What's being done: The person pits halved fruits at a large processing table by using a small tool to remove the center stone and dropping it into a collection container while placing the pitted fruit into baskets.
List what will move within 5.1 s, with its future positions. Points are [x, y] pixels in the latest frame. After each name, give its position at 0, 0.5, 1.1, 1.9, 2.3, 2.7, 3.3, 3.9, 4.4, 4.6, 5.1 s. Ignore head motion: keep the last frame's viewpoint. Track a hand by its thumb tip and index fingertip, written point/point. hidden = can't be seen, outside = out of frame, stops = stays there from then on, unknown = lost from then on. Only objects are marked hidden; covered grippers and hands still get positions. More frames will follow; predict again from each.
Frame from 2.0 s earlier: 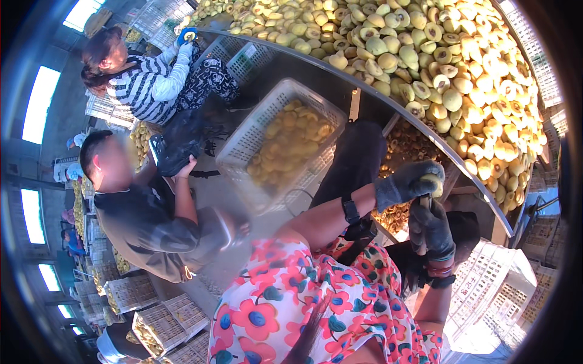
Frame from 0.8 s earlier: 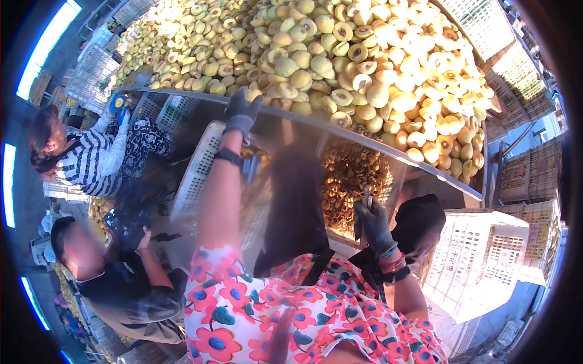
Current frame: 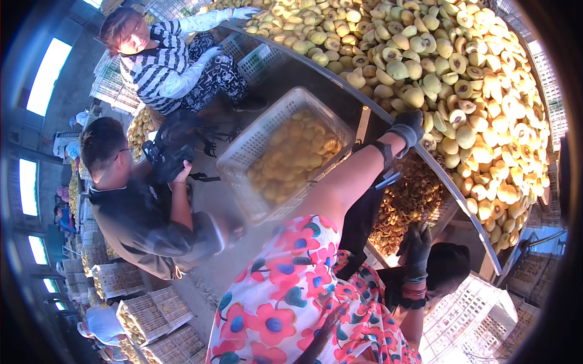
small metal pitting tool: [423, 225] [443, 224] [430, 228] [442, 235] [444, 231] [439, 228] [446, 237] [427, 224] hidden hidden hidden
yellow peach half: [423, 120] [442, 197] [426, 199] [437, 220] [432, 213] [424, 211] [428, 213] [435, 213] [435, 216] [433, 215] [427, 215]
left hand: [423, 132]/[417, 123] [447, 199]/[444, 178] [426, 196]/[428, 182] [433, 242]/[444, 206] [433, 219]/[440, 192] [424, 212]/[425, 195] [434, 223]/[436, 203] [435, 228]/[439, 199] [435, 234]/[442, 205] [434, 228]/[439, 205] [430, 226]/[434, 206]
right hand: [414, 226]/[413, 227] [435, 223]/[432, 224] [417, 231]/[423, 226] [434, 235]/[432, 225] [431, 229]/[434, 223] [421, 227]/[427, 222] [431, 228]/[439, 222] [413, 226]/[423, 224] [409, 225]/[415, 220] [403, 227]/[411, 220] [405, 242]/[406, 230]

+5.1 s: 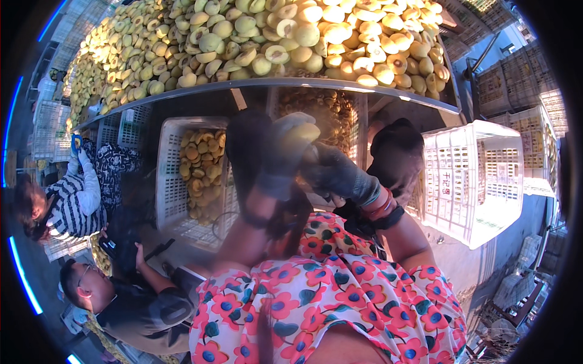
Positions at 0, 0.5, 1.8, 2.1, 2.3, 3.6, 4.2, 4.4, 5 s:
small metal pitting tool: hidden hidden [323, 143] [321, 141] [326, 144] [321, 144] [320, 154] [323, 147] [334, 132]
yellow-green peach half: [261, 66] [261, 66] [261, 66] hidden hidden [316, 124] [233, 127] hidden hidden
yellow peach half: hidden hidden hidden hidden hidden [265, 68] [265, 68] [265, 68] [288, 73]
left hand: [313, 141]/[304, 120] [316, 140]/[308, 117] [189, 148]/[175, 147] [269, 59]/[254, 47] [285, 60]/[271, 50] [305, 123]/[313, 109] [211, 118]/[230, 113] [196, 116]/[183, 113] [286, 88]/[276, 71]
right hand: [309, 175]/[298, 165] [308, 175]/[295, 162] [319, 155]/[320, 153] [313, 154]/[318, 150] [318, 155]/[321, 147] [311, 159]/[307, 148] [311, 168]/[308, 161] [322, 150]/[316, 156] [327, 141]/[328, 144]

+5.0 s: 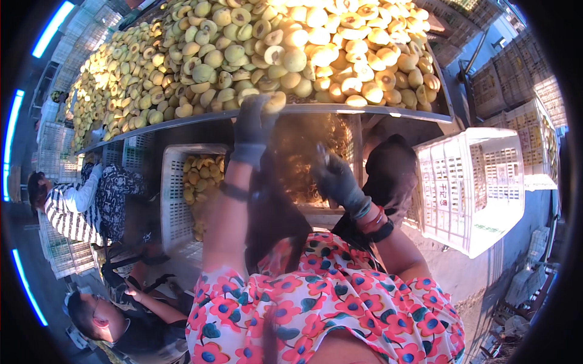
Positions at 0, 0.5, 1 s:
small metal pitting tool: [323, 155] [330, 143] hidden
yellow peach half: [274, 103] [308, 146] [301, 152]
left hand: [276, 116]/[264, 99] [313, 154]/[301, 126] [305, 161]/[298, 130]
right hand: [318, 164]/[319, 167] [317, 157]/[317, 151] [307, 174]/[311, 164]

